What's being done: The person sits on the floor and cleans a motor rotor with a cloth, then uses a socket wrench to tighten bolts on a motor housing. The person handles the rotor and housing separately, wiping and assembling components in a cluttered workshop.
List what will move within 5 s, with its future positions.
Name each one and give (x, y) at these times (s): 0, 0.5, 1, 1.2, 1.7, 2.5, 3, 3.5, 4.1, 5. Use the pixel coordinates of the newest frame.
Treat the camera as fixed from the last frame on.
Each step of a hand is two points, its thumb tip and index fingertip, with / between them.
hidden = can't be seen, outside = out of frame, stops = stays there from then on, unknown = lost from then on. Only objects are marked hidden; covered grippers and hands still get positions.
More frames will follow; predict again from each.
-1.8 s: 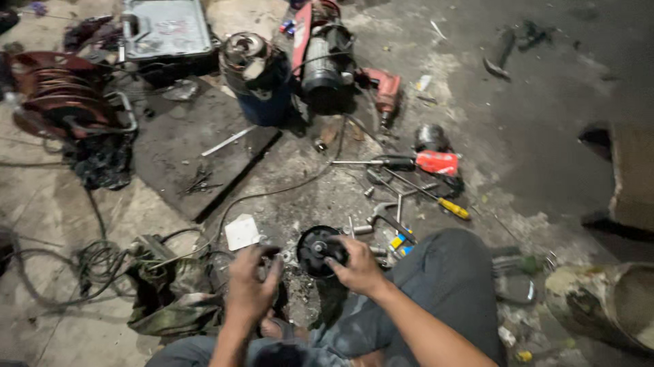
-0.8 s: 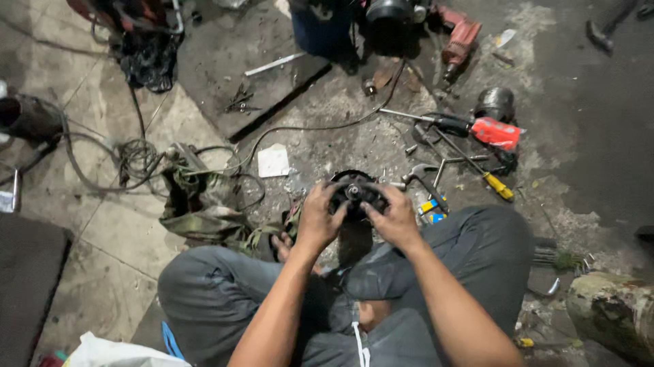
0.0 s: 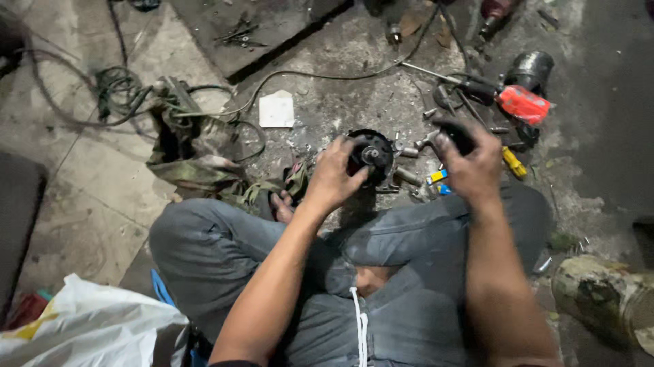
round black motor housing with shaft: (368, 158) (369, 154) (360, 154) (360, 154) (360, 154) (360, 154) (360, 154) (360, 154) (363, 154) (361, 175)
left hand: (366, 173)/(360, 141) (366, 171)/(359, 139) (321, 138)/(313, 119) (231, 138)/(222, 125) (123, 169)/(121, 187) (126, 167)/(109, 165) (320, 127)/(309, 105) (338, 149)/(327, 130) (346, 152)/(343, 131) (205, 91)/(194, 78)
right hand: (441, 141)/(445, 127) (407, 148)/(415, 132) (407, 142)/(406, 130) (407, 141)/(404, 130) (408, 135)/(404, 126) (404, 128)/(405, 119) (404, 129)/(406, 120) (397, 130)/(397, 122) (399, 130)/(398, 121) (382, 156)/(378, 122)

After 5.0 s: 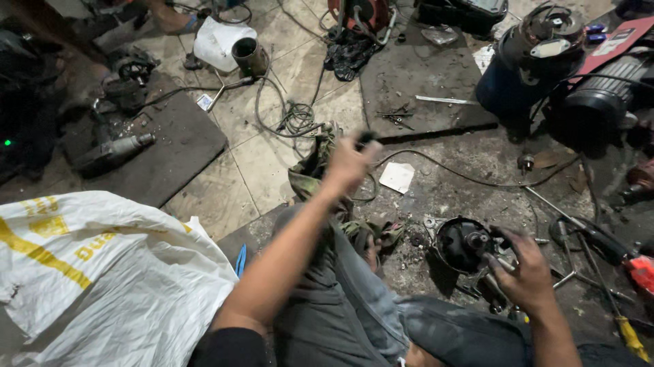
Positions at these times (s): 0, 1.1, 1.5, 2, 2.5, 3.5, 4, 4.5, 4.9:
metal bearing puller: hidden hidden (370, 128) (537, 213) (513, 235) (504, 240) (501, 238) stops
right hand: (489, 258)/(497, 228) (508, 251)/(515, 229) (534, 238)/(551, 207) (522, 243)/(527, 225) (502, 254)/(507, 241) (529, 248)/(555, 245) (525, 250)/(536, 231) (520, 252)/(548, 257) (524, 253)/(541, 237)

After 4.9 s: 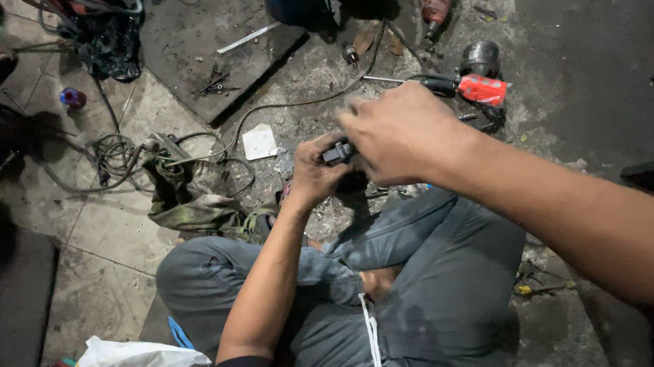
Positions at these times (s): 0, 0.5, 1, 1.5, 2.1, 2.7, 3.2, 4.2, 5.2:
right hand: (363, 152)/(366, 129) (370, 143)/(379, 137) (362, 153)/(359, 119) (363, 155)/(365, 122) (368, 148)/(372, 131) (370, 152)/(361, 126) (369, 150)/(366, 130) (368, 149)/(376, 133) (365, 149)/(370, 129)

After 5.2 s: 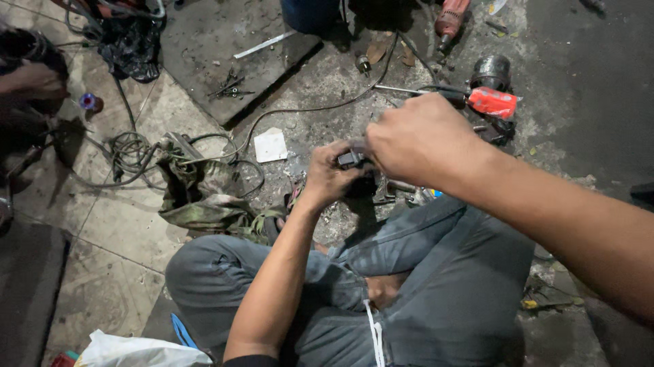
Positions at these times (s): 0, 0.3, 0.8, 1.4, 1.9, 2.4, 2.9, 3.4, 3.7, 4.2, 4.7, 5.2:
left hand: (367, 170)/(364, 146) (370, 172)/(363, 153) (365, 173)/(363, 150) (369, 171)/(363, 151) (369, 171)/(364, 151) (368, 172)/(362, 151) (369, 172)/(364, 149) (369, 172)/(365, 151) (369, 171)/(364, 151) (371, 173)/(365, 157) (367, 172)/(367, 151) (376, 175)/(374, 156)

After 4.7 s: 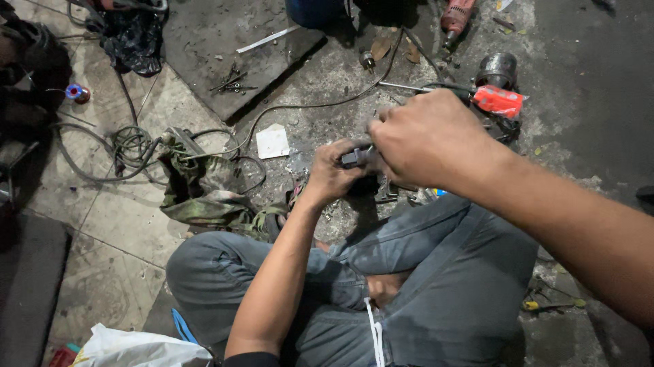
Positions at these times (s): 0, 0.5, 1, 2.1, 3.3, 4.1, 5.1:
round black motor housing with shaft: (364, 187) (364, 187) (364, 187) (364, 187) (364, 187) (351, 180) (345, 181)
metal bearing puller: (358, 157) (360, 155) (362, 158) (342, 85) (340, 115) (351, 159) (360, 151)
three-way socket wrench: hidden hidden hidden hidden (475, 126) (447, 128) (499, 44)
left hand: (371, 168)/(370, 148) (379, 172)/(377, 153) (378, 173)/(377, 159) (362, 92)/(360, 101) (341, 120)/(352, 124) (379, 160)/(360, 160) (388, 156)/(368, 155)
right hand: (386, 158)/(388, 133) (390, 149)/(383, 130) (391, 162)/(382, 135) (333, 48)/(341, 32) (341, 95)/(329, 75) (440, 115)/(439, 103) (494, 41)/(500, 36)

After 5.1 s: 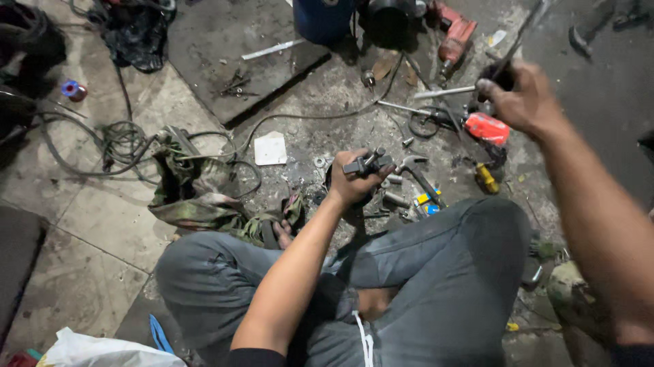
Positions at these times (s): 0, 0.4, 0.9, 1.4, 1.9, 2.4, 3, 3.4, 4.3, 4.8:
round black motor housing with shaft: (354, 190) (355, 189) (349, 184) (347, 186) (355, 185) (356, 183) (354, 189) (352, 179) (357, 170) (358, 181)
metal bearing puller: (367, 165) (365, 161) (366, 159) (368, 159) (365, 161) (364, 164) (355, 178) (366, 167) (377, 150) (359, 159)
three-way socket wrench: (488, 86) (451, 84) (465, 67) (423, 92) (423, 113) (403, 118) (412, 145) (437, 98) (453, 39) (404, 86)
left hand: (392, 171)/(373, 169) (388, 167)/(369, 166) (389, 166)/(371, 166) (393, 165)/(373, 167) (387, 167)/(370, 167) (384, 172)/(371, 167) (380, 184)/(378, 170) (380, 174)/(373, 167) (390, 155)/(376, 153) (384, 166)/(366, 165)
right hand: (484, 83)/(489, 79) (463, 94)/(458, 71) (460, 63)/(456, 51) (440, 116)/(434, 98) (448, 126)/(401, 116) (422, 128)/(425, 119) (449, 161)/(427, 136) (414, 140)/(439, 126) (435, 53)/(461, 59) (451, 118)/(385, 68)

